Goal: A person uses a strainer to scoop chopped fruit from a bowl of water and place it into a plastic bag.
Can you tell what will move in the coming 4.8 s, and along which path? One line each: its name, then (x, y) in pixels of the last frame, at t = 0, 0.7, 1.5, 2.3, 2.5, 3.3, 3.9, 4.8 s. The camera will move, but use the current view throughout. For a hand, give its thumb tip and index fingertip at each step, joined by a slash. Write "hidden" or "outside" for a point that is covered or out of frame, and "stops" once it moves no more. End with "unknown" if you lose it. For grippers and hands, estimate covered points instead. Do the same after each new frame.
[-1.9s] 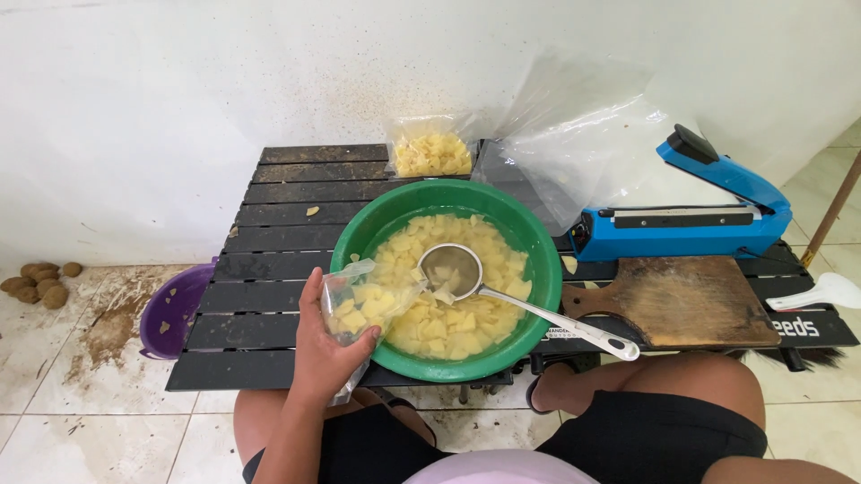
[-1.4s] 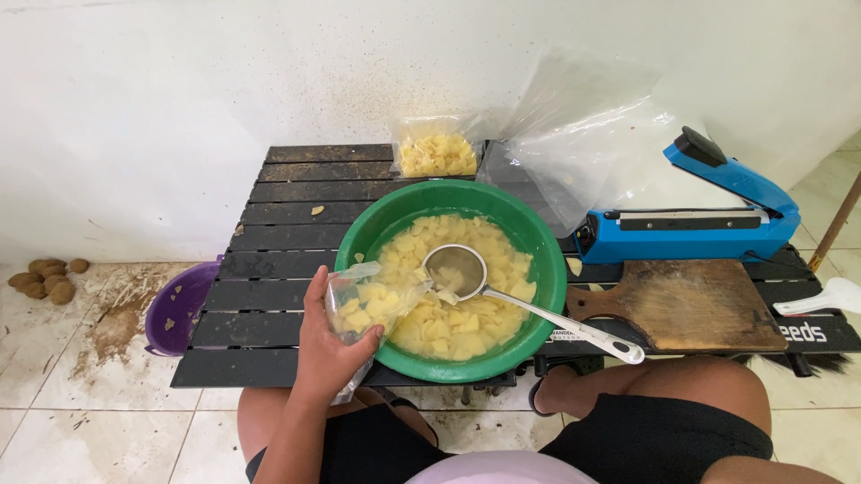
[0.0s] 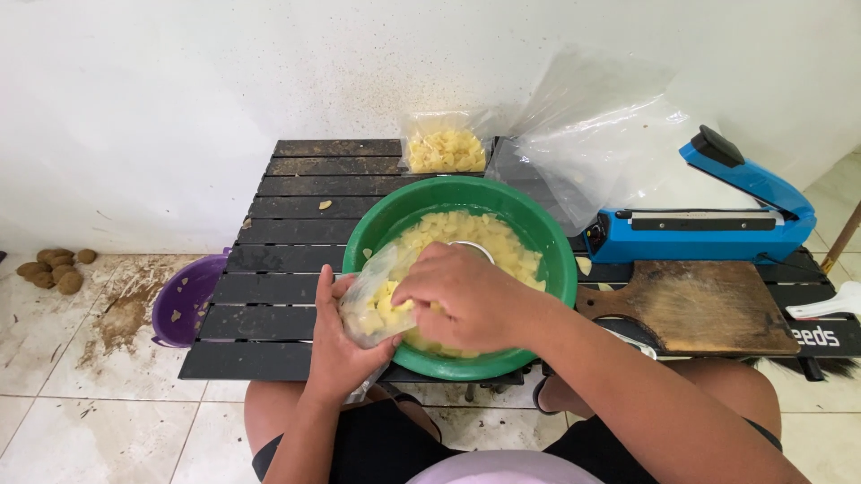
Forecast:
metal mesh strainer: (482, 250) (482, 250) (482, 250) (494, 298) (500, 288) (502, 272) (520, 270) (509, 266)
left hand: (403, 341)/(322, 267) (400, 339)/(320, 271) (400, 327)/(336, 254) (388, 329)/(328, 269) stops
right hand: (410, 310)/(418, 313) (436, 279)/(443, 283) (459, 276)/(443, 274) (596, 354)/(584, 326) (599, 345)/(588, 320) (602, 331)/(587, 309) (608, 353)/(596, 317) (584, 348)/(578, 316)

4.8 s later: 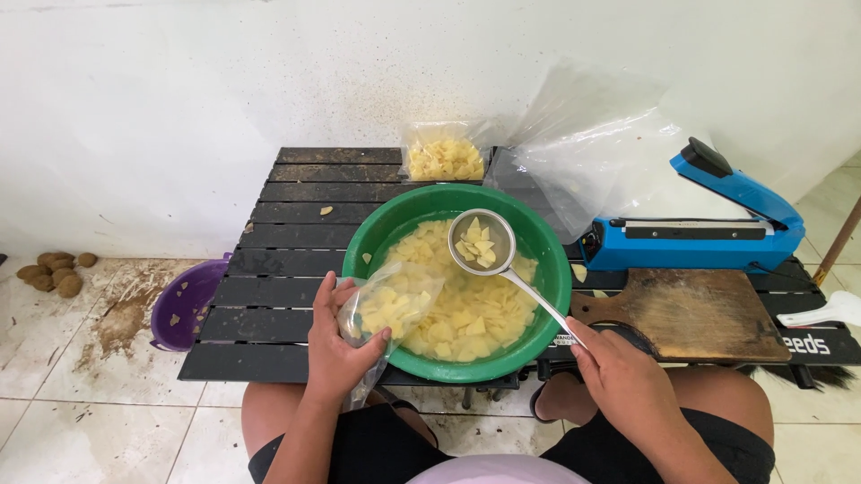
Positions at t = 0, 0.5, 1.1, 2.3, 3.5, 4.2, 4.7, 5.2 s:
metal mesh strainer: (506, 269) (506, 271) (507, 270) (502, 261) (513, 265) (436, 287) (401, 282) (401, 282)
clear plastic bag with yellow slices: (385, 309) (385, 309) (385, 308) (384, 307) (387, 309) (369, 321) (372, 313) (373, 313)
right hand: (579, 352)/(574, 321) (579, 351)/(575, 321) (581, 349)/(575, 318) (582, 339)/(573, 312) (596, 334)/(587, 306) (570, 358)/(546, 315) (545, 382)/(510, 320) (548, 355)/(510, 317)

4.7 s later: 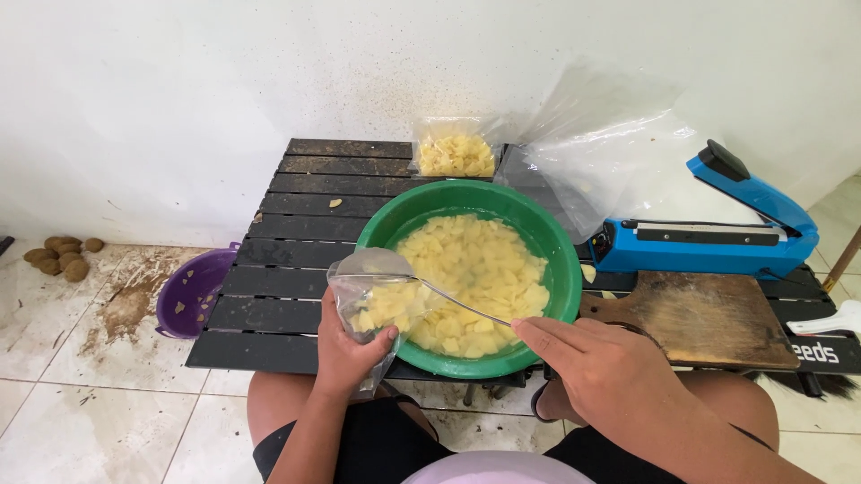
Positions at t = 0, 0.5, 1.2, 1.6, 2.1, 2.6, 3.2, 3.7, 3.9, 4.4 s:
metal mesh strainer: (420, 280) (421, 280) (421, 285) (459, 254) (524, 272) (522, 285) stops
clear plastic bag with yellow slices: (379, 309) (380, 309) (380, 312) (384, 307) (387, 310) (386, 305) (384, 299) (383, 300) (391, 298) (410, 304)
left hand: (394, 332)/(348, 282) (396, 332)/(350, 282) (396, 332)/(355, 285) (394, 334)/(352, 282) (382, 327)/(354, 285) (386, 326)/(360, 303) (379, 335)/(350, 278) (360, 268)/(371, 234) (376, 265)/(388, 252) (389, 260)/(394, 257)
right hand: (554, 385)/(522, 321) (558, 358)/(521, 318) (549, 358)/(516, 324) (579, 342)/(554, 308) (608, 326)/(601, 300) (435, 295)/(423, 277) (419, 276)/(426, 276) (432, 250)/(434, 256) (446, 245)/(449, 249) (482, 230)/(474, 235)

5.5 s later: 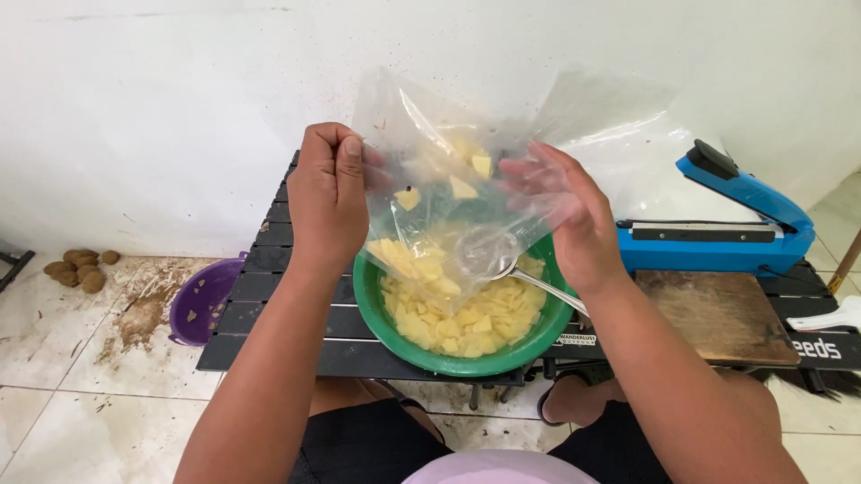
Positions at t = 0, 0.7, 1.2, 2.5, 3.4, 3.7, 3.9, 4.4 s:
clear plastic bag with yellow slices: (451, 202) (473, 198) (444, 194) (426, 173) (439, 197) (445, 212) (445, 208) (455, 214)
left hand: (344, 138)/(360, 148) (408, 115)/(404, 109) (438, 264)/(429, 248) (394, 204)/(375, 182) (422, 218)/(422, 200) (428, 214)/(425, 182) (437, 209)/(418, 173) (466, 189)/(432, 159)
right hand: (573, 221)/(535, 146) (475, 240)/(455, 237) (489, 226)/(451, 231) (609, 224)/(596, 203) (471, 242)/(443, 111) (433, 250)/(451, 207) (407, 228)/(439, 200) (428, 193)/(456, 193)

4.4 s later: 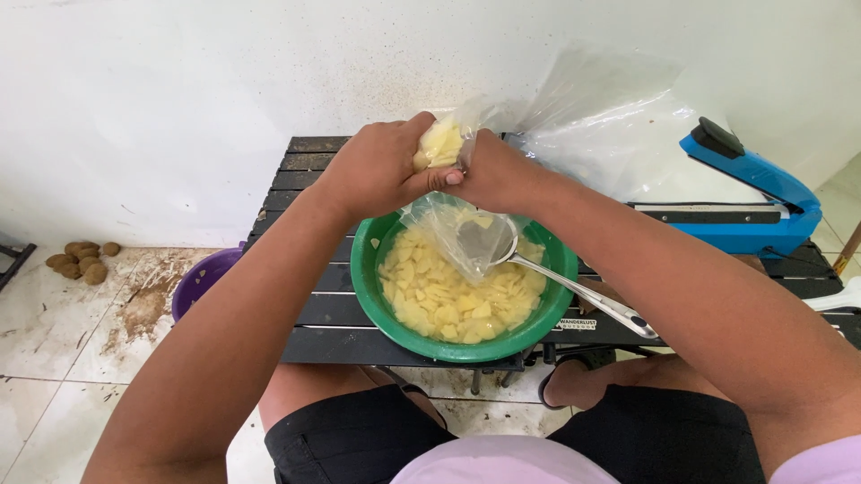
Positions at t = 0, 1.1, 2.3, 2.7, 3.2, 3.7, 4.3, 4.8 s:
clear plastic bag with yellow slices: (455, 199) (465, 195) (471, 196) (471, 199) (461, 198) (461, 200) (465, 206) (447, 183)
left hand: (465, 173)/(431, 143) (482, 151)/(454, 124) (475, 138)/(448, 131) (475, 139)/(447, 130) (484, 155)/(445, 128) (480, 168)/(450, 141) (482, 174)/(454, 148) (439, 164)/(413, 150)
right hand: (427, 178)/(456, 178) (430, 181)/(456, 168) (431, 186)/(453, 160) (431, 187)/(450, 158) (424, 206)/(441, 169) (426, 208)/(441, 165) (430, 213)/(441, 164) (445, 209)/(450, 146)

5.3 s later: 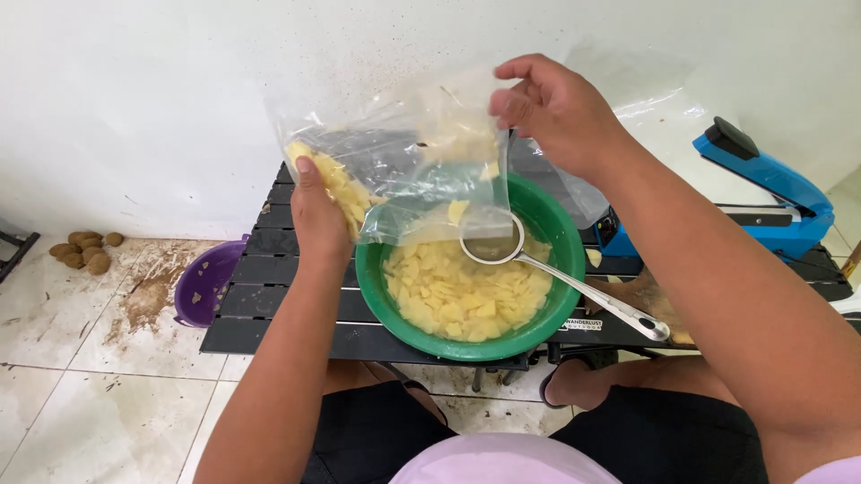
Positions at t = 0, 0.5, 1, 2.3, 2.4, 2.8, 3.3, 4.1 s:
clear plastic bag with yellow slices: (397, 161) (380, 142) (387, 150) (314, 178) (302, 191) (326, 207) (350, 225) (353, 237)
left hand: (298, 165)/(336, 164) (346, 197)/(347, 179) (359, 225)/(352, 210) (298, 223)/(299, 212) (289, 222)/(288, 214) (311, 259)/(299, 265) (335, 279)/(307, 278) (456, 390)/(441, 355)
right hand: (499, 104)/(497, 80) (459, 179)/(448, 180) (460, 156)/(455, 158) (386, 139)/(380, 149) (358, 145)/(353, 156) (361, 169)/(348, 172) (407, 181)/(399, 164) (613, 308)/(610, 299)

